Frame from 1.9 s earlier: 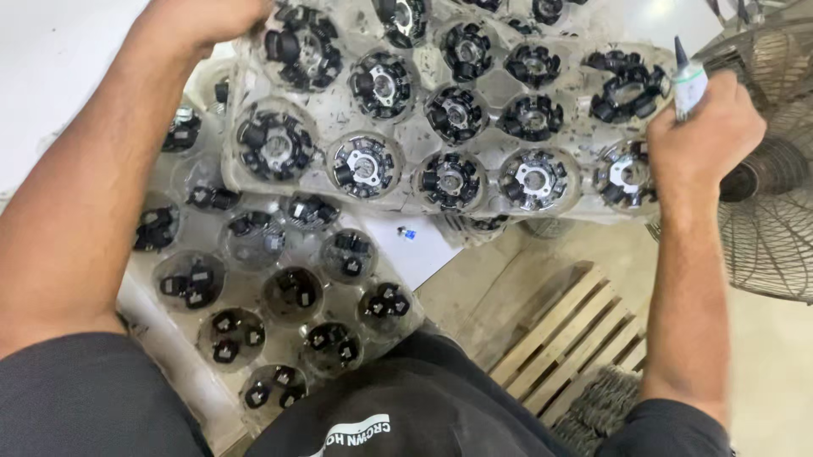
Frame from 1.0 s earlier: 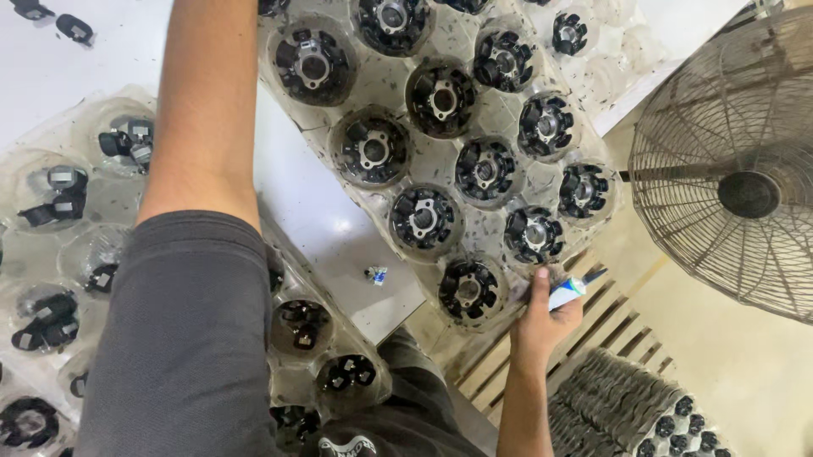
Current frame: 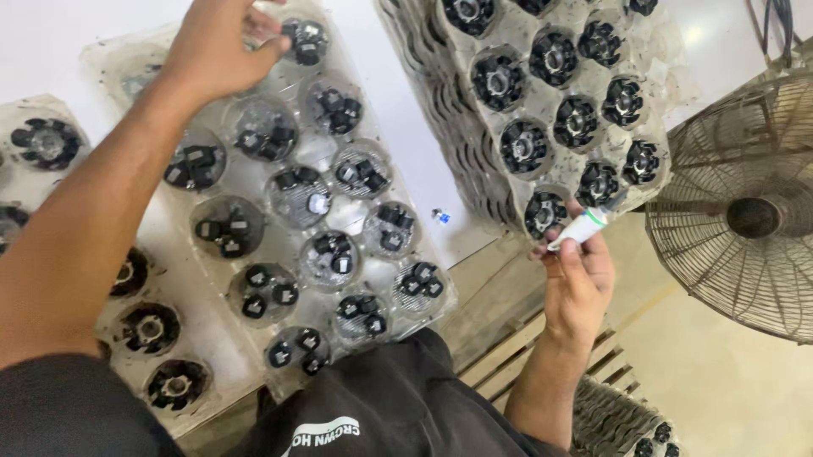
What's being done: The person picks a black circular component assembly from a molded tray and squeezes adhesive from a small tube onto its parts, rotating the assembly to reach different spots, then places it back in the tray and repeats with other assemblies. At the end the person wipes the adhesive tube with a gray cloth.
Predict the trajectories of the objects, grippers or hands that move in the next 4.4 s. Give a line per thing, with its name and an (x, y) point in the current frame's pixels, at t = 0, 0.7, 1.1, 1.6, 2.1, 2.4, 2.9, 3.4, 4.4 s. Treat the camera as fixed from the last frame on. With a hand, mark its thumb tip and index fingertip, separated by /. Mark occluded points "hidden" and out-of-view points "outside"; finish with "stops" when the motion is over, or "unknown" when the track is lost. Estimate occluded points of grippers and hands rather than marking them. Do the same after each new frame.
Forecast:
white and blue adhesive tube: (579, 230) (342, 226) (387, 252) (337, 364) (275, 409) (268, 422) (266, 450) (261, 450) outside
left hand: (305, 33)/(289, 1) outside outside outside unknown
right hand: (572, 239)/(577, 204) (357, 241)/(354, 215) (398, 267)/(397, 256) (344, 371)/(343, 353) (282, 420)/(286, 395) (274, 431)/(284, 406) outside/(285, 445) (271, 441)/outside outside

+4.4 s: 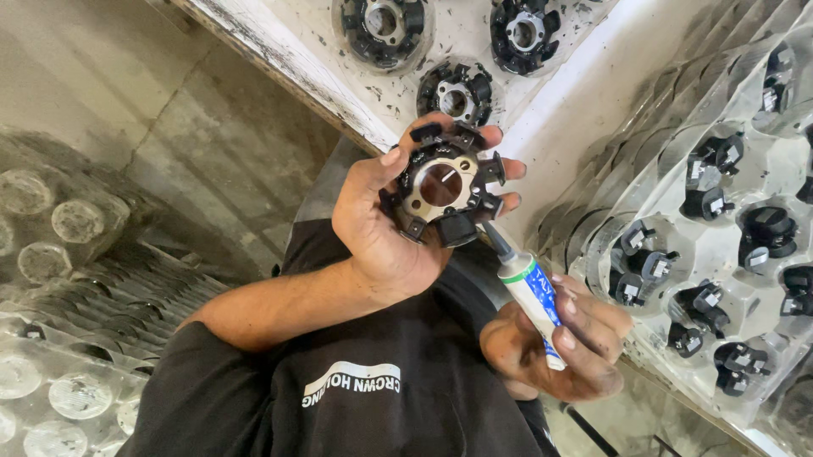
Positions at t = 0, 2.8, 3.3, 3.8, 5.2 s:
white and blue adhesive tube: (531, 294) (540, 274) (524, 259) (527, 293) (541, 285)
black circular component assembly: (441, 185) outside stops
black circular component assembly: hidden hidden hidden (459, 201) (445, 185)
right hand: (533, 312)/(567, 327) (553, 294)/(582, 286) (544, 281)/(567, 263) (532, 311)/(571, 320) (534, 293)/(575, 315)

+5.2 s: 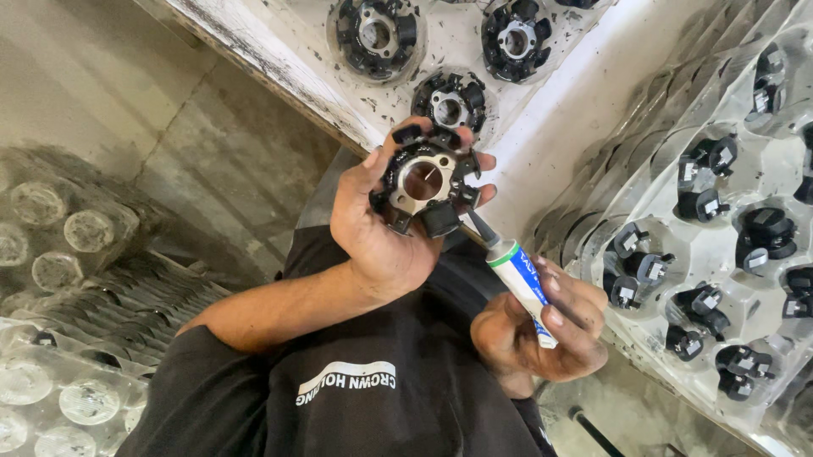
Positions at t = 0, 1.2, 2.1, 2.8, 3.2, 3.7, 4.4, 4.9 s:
white and blue adhesive tube: (521, 281) (532, 275) (523, 293) (581, 289) (513, 286) (498, 292) (491, 289) (493, 285)
black circular component assembly: (424, 183) (399, 76) hidden hidden hidden hidden hidden hidden
black circular component assembly: (376, 34) (376, 34) (376, 34) (423, 187) (439, 181) (443, 212) (424, 197) (406, 187)
left hand: (370, 153)/(426, 130) (333, 26)/(411, 18) (391, 16)/(374, 12) (405, 180)/(419, 146) (418, 193)/(455, 134) (440, 225)/(470, 177) (418, 200)/(452, 168) (362, 168)/(412, 133)
right hand: (514, 289)/(554, 310) (528, 289)/(573, 303) (527, 309)/(567, 316) (583, 319)/(623, 305) (511, 301)/(556, 316) (501, 297)/(532, 321) (491, 290)/(525, 320) (491, 292)/(531, 315)

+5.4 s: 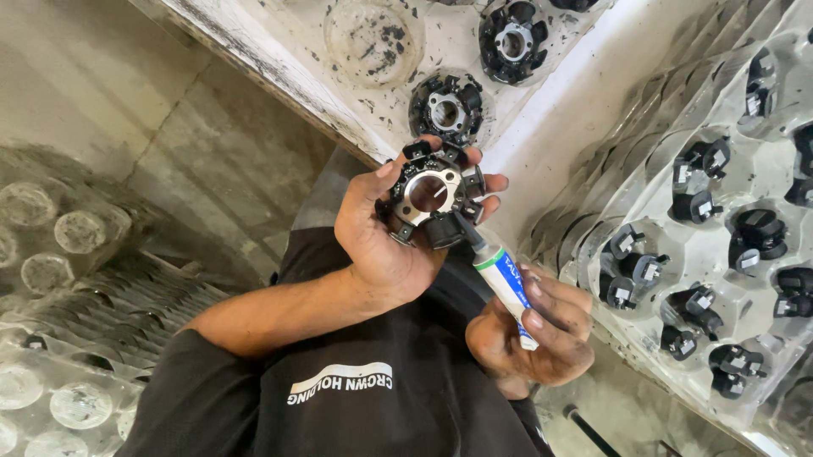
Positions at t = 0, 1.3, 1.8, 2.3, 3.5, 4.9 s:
white and blue adhesive tube: (504, 284) (509, 280) (516, 295) (551, 311) (504, 307) (515, 293)
black circular component assembly: (429, 193) (382, 47) (379, 38) stops
black circular component assembly: hidden hidden hidden hidden (452, 225) (438, 197)
left hand: (384, 164)/(438, 142) (371, 11)/(365, 12) unknown
right hand: (504, 292)/(540, 316) (511, 289)/(551, 301) (517, 310)/(557, 321) (554, 326)/(588, 333) (507, 311)/(542, 339) (523, 296)/(551, 327)

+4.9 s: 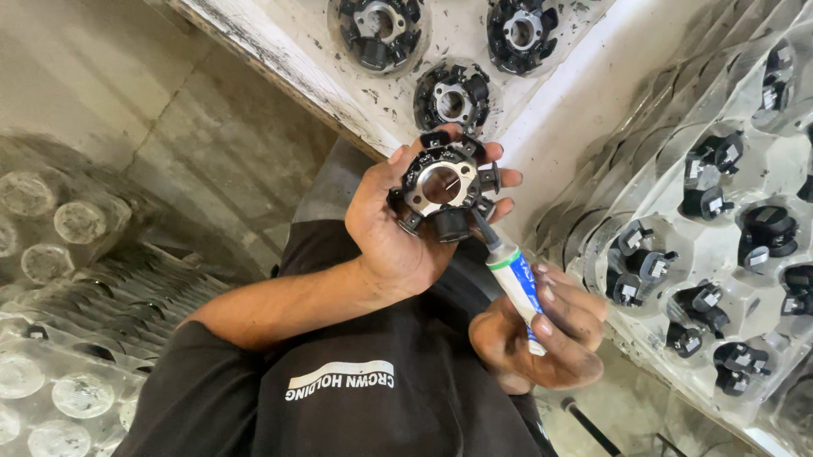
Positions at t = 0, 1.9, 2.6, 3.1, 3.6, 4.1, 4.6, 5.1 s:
white and blue adhesive tube: (517, 286) (518, 309) (587, 334) (540, 299) (528, 312) (519, 303) (519, 302) (529, 299)
black circular component assembly: (441, 185) hidden outside stops
black circular component assembly: (452, 100) (452, 100) (489, 183) (510, 203) (522, 237) (521, 232) (505, 221) (486, 216)
left hand: (394, 148)/(458, 130) (516, 18)/(490, 16) (469, 211)/(460, 175) (460, 197)/(499, 143) (485, 245)/(517, 201) (488, 231)/(516, 191) (434, 189)/(484, 157) (424, 167)/(476, 147)
right hand: (525, 288)/(553, 320) (519, 316)/(554, 344) (590, 351)/(622, 371) (545, 310)/(585, 323) (532, 313)/(565, 346) (525, 305)/(549, 339) (520, 308)/(549, 339) (524, 305)/(560, 336)

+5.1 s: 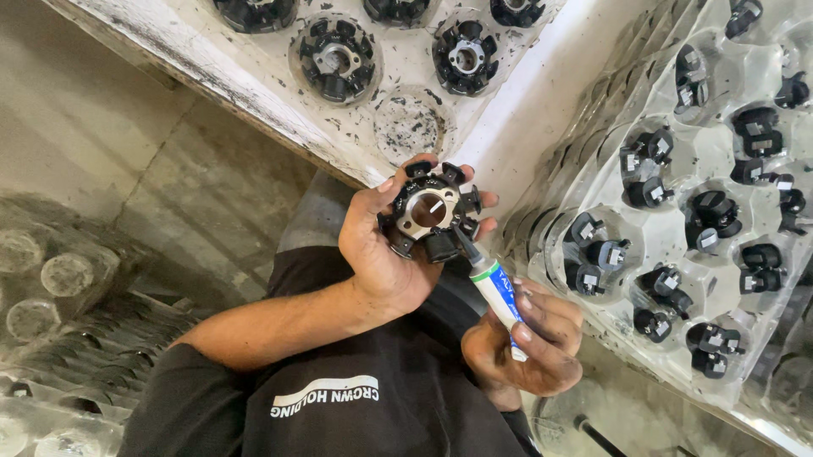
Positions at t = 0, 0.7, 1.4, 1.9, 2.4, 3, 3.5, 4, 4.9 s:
white and blue adhesive tube: (498, 296) (501, 285) (539, 305) (548, 310) (595, 318) (535, 310) (511, 316) (503, 313) (519, 307)
black circular component assembly: (429, 209) (424, 198) (417, 132) stops
black circular component assembly: (465, 57) (465, 57) (465, 57) (480, 74) (505, 255) (473, 209) (479, 222) (476, 216) (464, 215)
left hand: (385, 180)/(431, 159) (374, 164)/(427, 151) (449, 106)/(461, 87) (507, 93)/(485, 57) (493, 282)/(489, 246) (454, 238)/(475, 170) (471, 244)/(491, 205) (472, 232)/(494, 202) (428, 186)/(470, 172)
right hand: (494, 302)/(530, 328) (502, 290)/(538, 310) (537, 313)/(578, 336) (547, 326)/(584, 343) (594, 334)/(626, 338) (535, 323)/(575, 336) (516, 316)/(546, 346) (515, 312)/(534, 344) (533, 307)/(555, 345)

